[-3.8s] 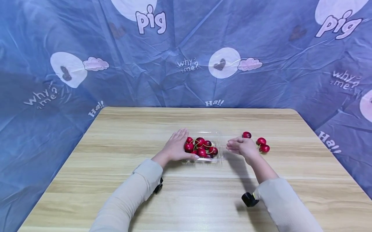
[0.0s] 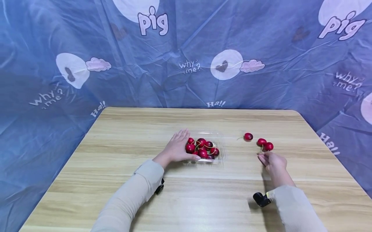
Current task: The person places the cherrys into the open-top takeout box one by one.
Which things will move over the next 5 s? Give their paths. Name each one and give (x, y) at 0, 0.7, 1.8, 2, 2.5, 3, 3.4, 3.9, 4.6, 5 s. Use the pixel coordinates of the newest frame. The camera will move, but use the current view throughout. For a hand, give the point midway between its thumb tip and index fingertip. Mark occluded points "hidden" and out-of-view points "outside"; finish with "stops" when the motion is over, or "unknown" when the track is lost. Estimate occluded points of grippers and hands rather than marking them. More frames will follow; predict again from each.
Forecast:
pair of red cherries: (265, 144) (266, 144) (252, 137) (247, 136) (237, 136) (228, 137) (222, 137) (219, 137) (216, 138) (215, 140)
right hand: (271, 153) (273, 150) (262, 143) (258, 142) (249, 143) (241, 143) (236, 141) (232, 139) (229, 140) (228, 142)

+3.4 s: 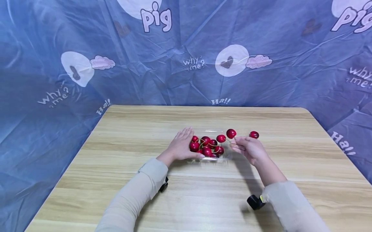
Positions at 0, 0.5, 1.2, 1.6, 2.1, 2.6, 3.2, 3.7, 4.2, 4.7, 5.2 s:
pair of red cherries: (226, 136) (222, 136) (220, 137) (219, 138) (219, 139) (217, 140) stops
right hand: (240, 140) (236, 138) (233, 138) (232, 140) (230, 144) (227, 145) (230, 144) (236, 142) (244, 144) (249, 145) (250, 143)

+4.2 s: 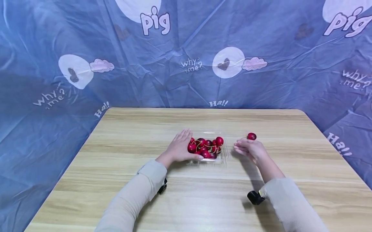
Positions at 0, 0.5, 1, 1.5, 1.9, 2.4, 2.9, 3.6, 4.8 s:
single red cherry: (252, 137) (252, 137) (252, 137) (252, 137) (252, 137) (252, 137) (252, 135) (250, 134) (245, 129)
right hand: (243, 143) (247, 144) (248, 143) (245, 141) (246, 140) (247, 141) (250, 141) (249, 140) (249, 138)

